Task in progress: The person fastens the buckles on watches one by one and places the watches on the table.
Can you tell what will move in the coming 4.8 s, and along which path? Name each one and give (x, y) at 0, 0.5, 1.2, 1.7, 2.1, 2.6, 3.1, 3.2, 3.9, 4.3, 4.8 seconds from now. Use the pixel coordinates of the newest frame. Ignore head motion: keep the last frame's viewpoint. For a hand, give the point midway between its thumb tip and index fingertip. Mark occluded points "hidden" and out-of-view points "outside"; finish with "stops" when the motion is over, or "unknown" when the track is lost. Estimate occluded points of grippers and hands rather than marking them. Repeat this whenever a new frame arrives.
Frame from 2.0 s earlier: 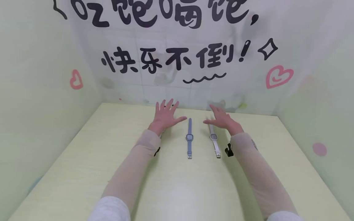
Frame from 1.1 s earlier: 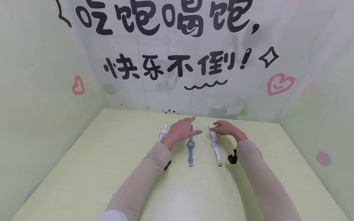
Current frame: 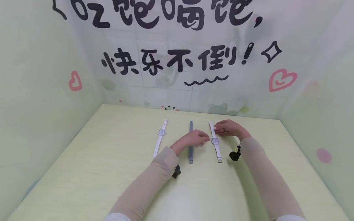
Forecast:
left hand: (205, 138) (207, 141) (207, 147) stops

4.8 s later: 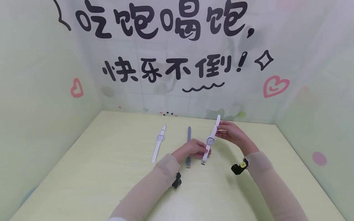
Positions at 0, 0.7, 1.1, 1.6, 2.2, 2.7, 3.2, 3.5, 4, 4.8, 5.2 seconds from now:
white watch with square face: (211, 141) (210, 142) (209, 141) (208, 138) (205, 132) (202, 130) (201, 132) (200, 133) (201, 132) stops
left hand: (204, 150) (203, 152) (199, 152) (196, 150) (193, 149) (194, 150) (196, 145) (194, 141) (186, 132) (182, 127) (178, 125)
right hand: (211, 126) (210, 127) (210, 127) (209, 123) (206, 116) (202, 115) (202, 117) (201, 119) (201, 118) (205, 116) (207, 116)

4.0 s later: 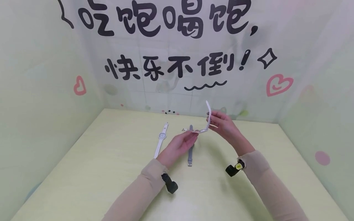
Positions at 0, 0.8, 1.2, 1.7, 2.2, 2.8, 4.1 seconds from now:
left hand: (187, 130) (184, 126) (180, 124) (179, 122) (175, 121) stops
right hand: (203, 116) (207, 115) (209, 115) (211, 116) (210, 117) (210, 117) (207, 120)

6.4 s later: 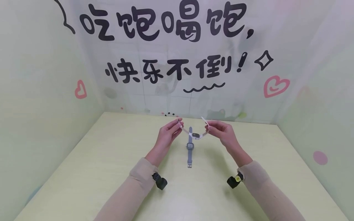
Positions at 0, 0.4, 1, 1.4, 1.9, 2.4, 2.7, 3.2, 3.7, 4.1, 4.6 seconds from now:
left hand: (175, 121) (176, 122) (177, 121) (178, 122) (179, 123) (181, 124) (181, 124) (182, 125) (186, 127) (187, 127) (184, 127)
right hand: (202, 125) (203, 125) (202, 125) (201, 127) (201, 128) (200, 128) (199, 128) (197, 129) (193, 129) (191, 128) (188, 127)

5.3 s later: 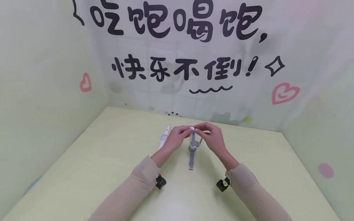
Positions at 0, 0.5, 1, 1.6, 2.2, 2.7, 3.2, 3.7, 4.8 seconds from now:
white watch with square face: (196, 141) (197, 139) (198, 136) (196, 134) (196, 133) (196, 133) (196, 132) (197, 132) (199, 133)
right hand: (189, 128) (190, 127) (190, 128) (190, 129) (191, 132) (191, 132) (193, 133) (195, 134) (196, 131)

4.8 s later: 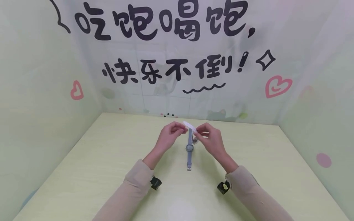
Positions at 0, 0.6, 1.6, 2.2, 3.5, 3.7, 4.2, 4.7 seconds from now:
left hand: (179, 128) (182, 129) (188, 132) (187, 131) (187, 135) stops

